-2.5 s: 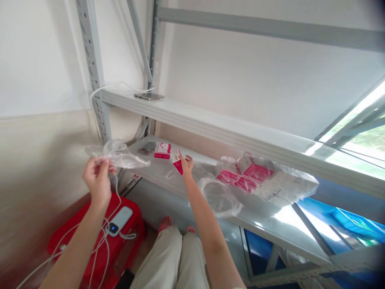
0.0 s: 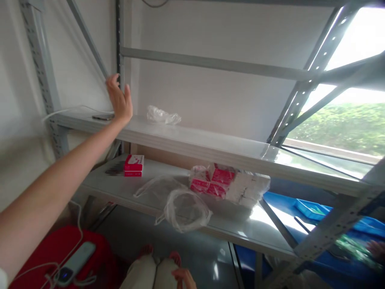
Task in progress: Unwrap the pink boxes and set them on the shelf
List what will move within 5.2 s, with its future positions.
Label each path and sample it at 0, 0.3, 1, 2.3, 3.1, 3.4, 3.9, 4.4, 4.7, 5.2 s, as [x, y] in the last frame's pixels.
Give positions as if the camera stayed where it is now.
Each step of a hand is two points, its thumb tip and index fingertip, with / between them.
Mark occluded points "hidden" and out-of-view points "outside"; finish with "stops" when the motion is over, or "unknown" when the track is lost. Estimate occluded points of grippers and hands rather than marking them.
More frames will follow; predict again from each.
clear plastic bag with handles: [185, 210] [185, 210] [199, 211] [183, 202] [190, 221] [185, 214] [155, 226] [157, 216] [170, 206] [172, 193]
left hand: [131, 91]/[116, 84] [171, 215]/[178, 205] [153, 200]/[154, 195] [173, 185]/[176, 185] [181, 212]/[178, 210] [163, 193]/[156, 195] [160, 189]/[156, 190] [150, 186]/[147, 187] [157, 181]/[154, 182] [157, 187]/[157, 189]

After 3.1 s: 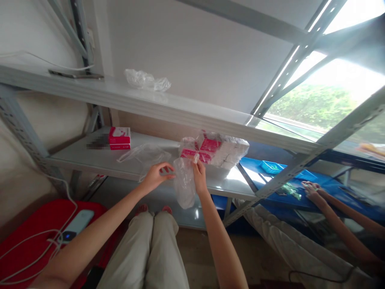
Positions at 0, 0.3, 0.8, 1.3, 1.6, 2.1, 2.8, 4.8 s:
clear plastic bag with handles: [185, 181] [179, 178] [152, 190] [152, 181] [164, 173] [164, 162] [172, 165] [155, 196]
left hand: [177, 175]/[174, 174] [157, 161]/[151, 164] [154, 159]/[149, 160] [143, 156]/[139, 157] [149, 152]/[146, 153] [149, 158]/[149, 160] [161, 162]/[161, 169] [147, 187]/[146, 189]
right hand: [193, 160]/[187, 159] [211, 159]/[207, 158] [186, 186]/[184, 177] [190, 185]/[189, 192] [199, 167]/[197, 167] [169, 177]/[178, 171] [176, 176]/[171, 173] unknown

